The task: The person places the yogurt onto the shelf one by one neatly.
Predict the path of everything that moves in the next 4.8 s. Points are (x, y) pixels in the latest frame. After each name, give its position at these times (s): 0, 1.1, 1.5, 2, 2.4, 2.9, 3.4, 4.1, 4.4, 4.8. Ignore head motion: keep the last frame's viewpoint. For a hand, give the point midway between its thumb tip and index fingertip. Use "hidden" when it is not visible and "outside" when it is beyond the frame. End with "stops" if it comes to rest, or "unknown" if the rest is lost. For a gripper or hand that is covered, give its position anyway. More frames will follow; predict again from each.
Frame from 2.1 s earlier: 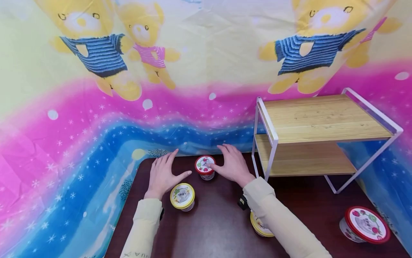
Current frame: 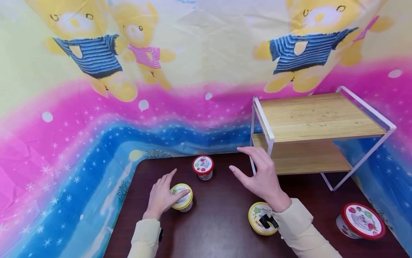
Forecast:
left hand: (184, 180) (185, 185) (185, 186) (186, 188) (186, 190) (185, 194) stops
right hand: (236, 159) (288, 148) (307, 143) (336, 136) (363, 134) (387, 133) (405, 130) (395, 134) (388, 136) (385, 135)

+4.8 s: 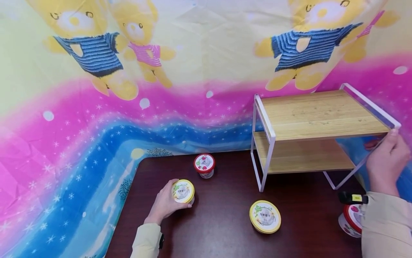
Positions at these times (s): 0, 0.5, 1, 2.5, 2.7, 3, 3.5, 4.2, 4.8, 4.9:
yogurt cup with yellow lid: (183, 193) (185, 190) (189, 184) (203, 171) (205, 171) (210, 170) (218, 172) (229, 174) (238, 176) (241, 177)
left hand: (186, 192) (188, 188) (192, 182) (206, 168) (208, 168) (214, 168) (222, 170) (233, 172) (243, 174) (246, 175)

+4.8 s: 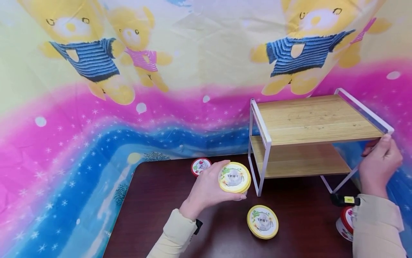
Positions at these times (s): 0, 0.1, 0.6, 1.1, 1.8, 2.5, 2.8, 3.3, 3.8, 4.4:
yogurt cup with yellow lid: (234, 181) (238, 181) (255, 187) (272, 190) (288, 189) (294, 181) (299, 176) (305, 167) (301, 148) (300, 132)
left hand: (240, 179) (243, 180) (261, 185) (278, 189) (295, 189) (300, 180) (304, 175) (310, 166) (305, 146) (305, 129)

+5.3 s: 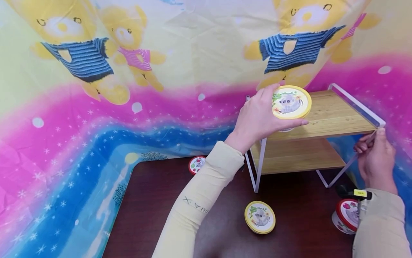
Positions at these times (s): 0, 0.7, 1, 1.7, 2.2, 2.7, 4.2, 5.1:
left hand: (296, 101) (295, 105) (296, 105) (293, 105) (292, 104) (289, 96) (280, 110) (259, 121)

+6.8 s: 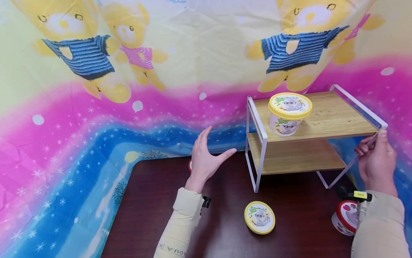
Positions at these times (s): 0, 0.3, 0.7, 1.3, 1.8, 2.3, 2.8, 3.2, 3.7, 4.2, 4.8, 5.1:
yogurt cup with red lid: (191, 166) (191, 166) (191, 166) (191, 166) (191, 166) (191, 166) (191, 166) (191, 166) (201, 165) stops
left hand: (225, 137) (218, 139) (212, 143) (208, 149) (205, 154) (204, 156) (203, 157) (201, 155) (204, 160) (204, 162) stops

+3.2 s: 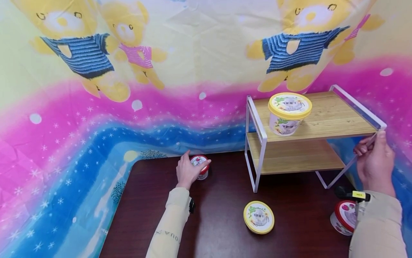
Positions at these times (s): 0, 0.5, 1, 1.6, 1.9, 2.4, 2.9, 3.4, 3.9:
left hand: (201, 155) (204, 160) (203, 162) (201, 164) (201, 164) (201, 165) (202, 163) (202, 162) (206, 161)

